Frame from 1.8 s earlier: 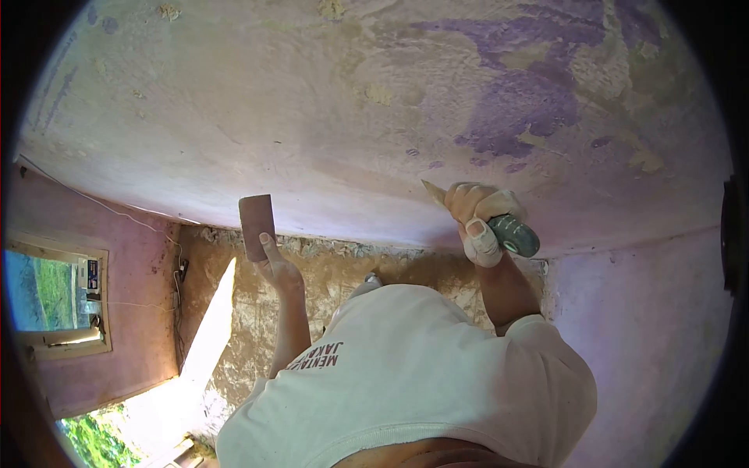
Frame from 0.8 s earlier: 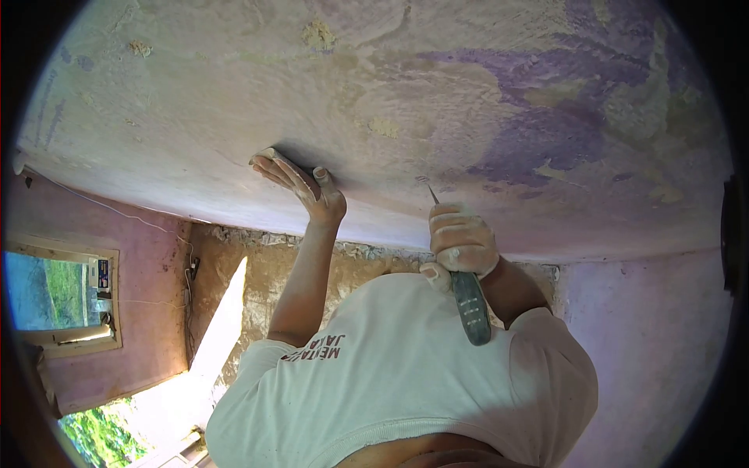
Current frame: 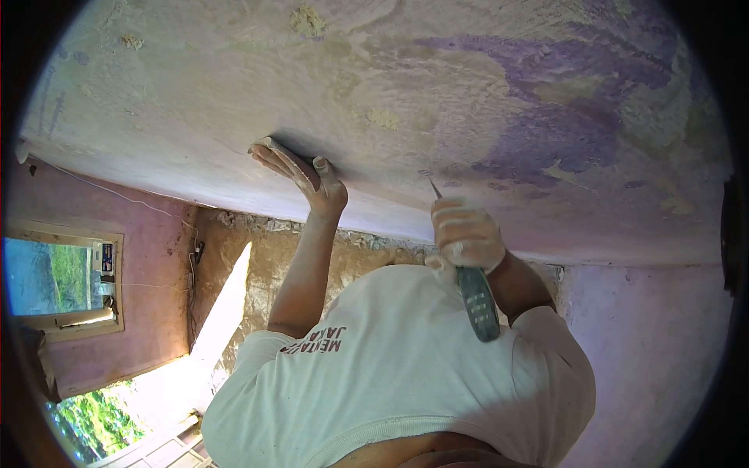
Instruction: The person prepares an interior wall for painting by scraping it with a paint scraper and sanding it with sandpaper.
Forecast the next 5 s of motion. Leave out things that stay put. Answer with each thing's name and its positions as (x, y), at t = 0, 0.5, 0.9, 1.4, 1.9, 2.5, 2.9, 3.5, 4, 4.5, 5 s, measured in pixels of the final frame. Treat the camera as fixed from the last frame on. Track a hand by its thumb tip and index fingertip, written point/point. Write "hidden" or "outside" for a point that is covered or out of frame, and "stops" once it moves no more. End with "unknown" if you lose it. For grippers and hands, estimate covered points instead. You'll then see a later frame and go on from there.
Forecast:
green-handled paint scraper: (466, 264) (459, 254) (468, 266) (465, 251) (459, 255) (458, 269) (452, 253) (456, 253) (453, 254) (456, 266) (449, 252)

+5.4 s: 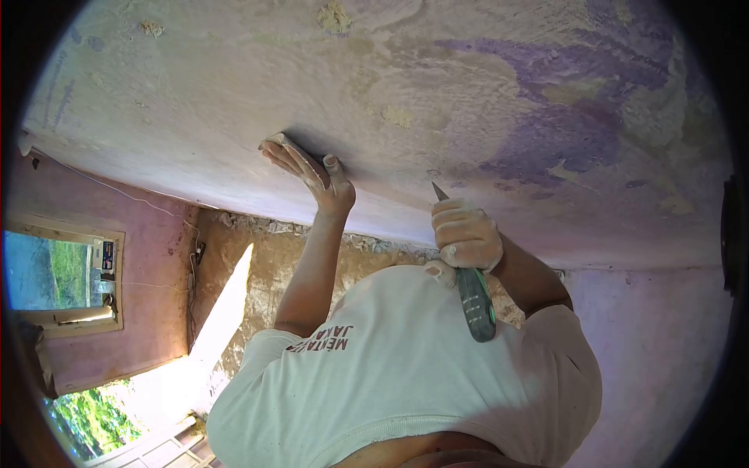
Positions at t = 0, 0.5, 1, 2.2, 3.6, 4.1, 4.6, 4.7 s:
green-handled paint scraper: (466, 264) (462, 254) (460, 252) (456, 252) (460, 248) (467, 269) (468, 257) (461, 253)
right hand: (431, 260)/(457, 252) (426, 247)/(454, 245) (423, 245)/(455, 246) (420, 250)/(450, 250) (421, 247)/(456, 246) (426, 258)/(458, 250) (426, 256)/(458, 246) (423, 246)/(454, 239)

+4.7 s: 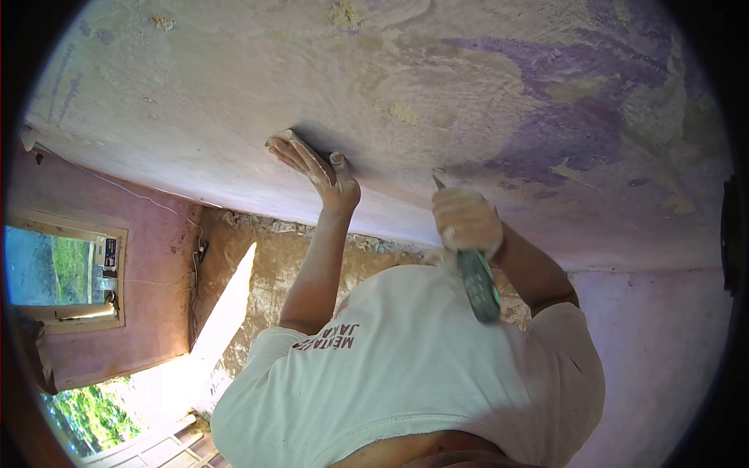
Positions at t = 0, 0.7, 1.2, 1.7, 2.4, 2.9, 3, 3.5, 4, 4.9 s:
green-handled paint scraper: (466, 249) (462, 246) (459, 229) (464, 238) (441, 242) (484, 259) (482, 269) (510, 319) (487, 315) (426, 225)
folded brown sandpaper: (311, 154) hidden hidden hidden (314, 154) (337, 163) (347, 162) (363, 164) (264, 138) (238, 142)
right hand: (429, 243)/(459, 236) (425, 249)/(456, 243) (422, 240)/(456, 238) (425, 241)/(460, 242) (420, 261)/(435, 252) (467, 268)/(470, 259) (467, 276)/(471, 268) (520, 328)/(533, 314) (480, 318)/(479, 308) (430, 207)/(420, 212)

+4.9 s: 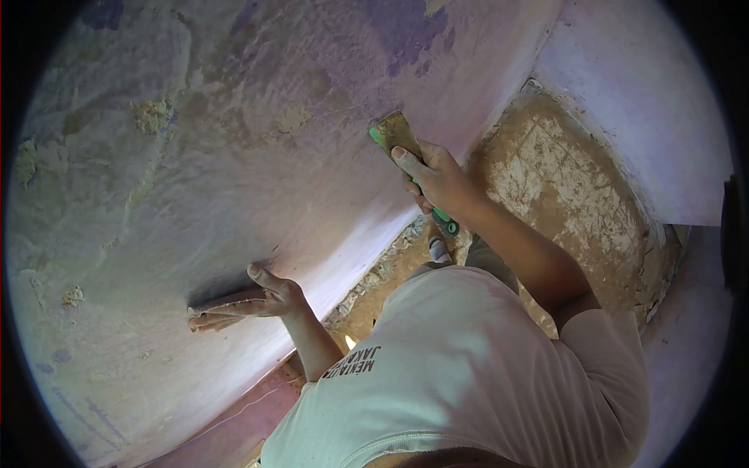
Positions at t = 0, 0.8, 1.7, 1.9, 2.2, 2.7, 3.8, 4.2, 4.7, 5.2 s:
green-handled paint scraper: (415, 168) (414, 166) (428, 170) (414, 154) (419, 169) (429, 177) (429, 170) (420, 167) (431, 177) (439, 153)
right hand: (399, 154)/(400, 166) (399, 148)/(404, 170) (406, 145)/(413, 165) (399, 138)/(404, 160) (403, 147)/(409, 165) (408, 155)/(413, 173) (408, 150)/(412, 167) (401, 145)/(406, 165) (410, 155)/(414, 172) (423, 130)/(427, 148)

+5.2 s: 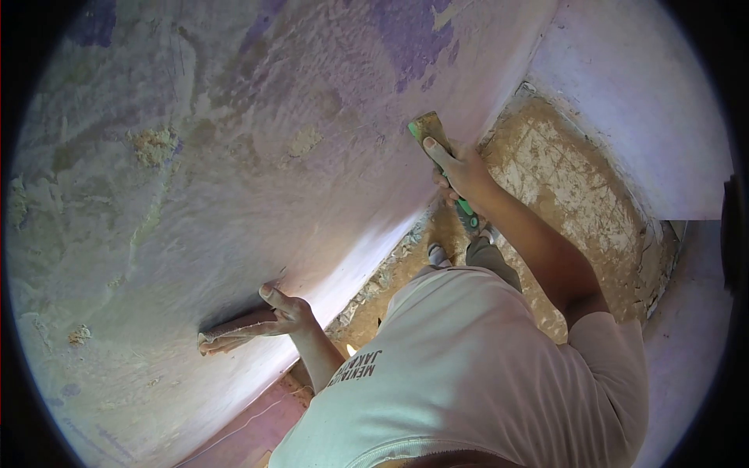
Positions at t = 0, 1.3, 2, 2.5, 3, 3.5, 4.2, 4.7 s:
green-handled paint scraper: (445, 167) (453, 165) (446, 159) (461, 179) (447, 166) (454, 174) (454, 173) (444, 166)
right hand: (428, 145)/(432, 163) (436, 143)/(439, 163) (427, 135)/(432, 156) (440, 155)/(444, 173) (430, 140)/(435, 160) (438, 150)/(442, 169) (437, 148)/(439, 165) (428, 148)/(434, 167)

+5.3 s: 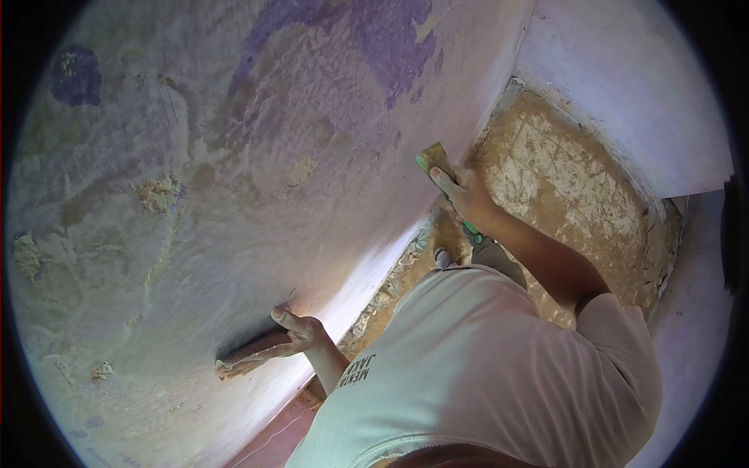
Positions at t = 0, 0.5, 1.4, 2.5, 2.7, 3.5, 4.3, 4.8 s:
green-handled paint scraper: (451, 191) (445, 180) (444, 179) (445, 175) (465, 175) (464, 131) (464, 124) (475, 141)
right hand: (432, 169)/(438, 186) (429, 163)/(437, 182) (425, 157)/(432, 177) (426, 155)/(432, 176) (447, 152)/(453, 172) (445, 111)/(449, 130) (445, 107)/(452, 126) (454, 124)/(464, 144)

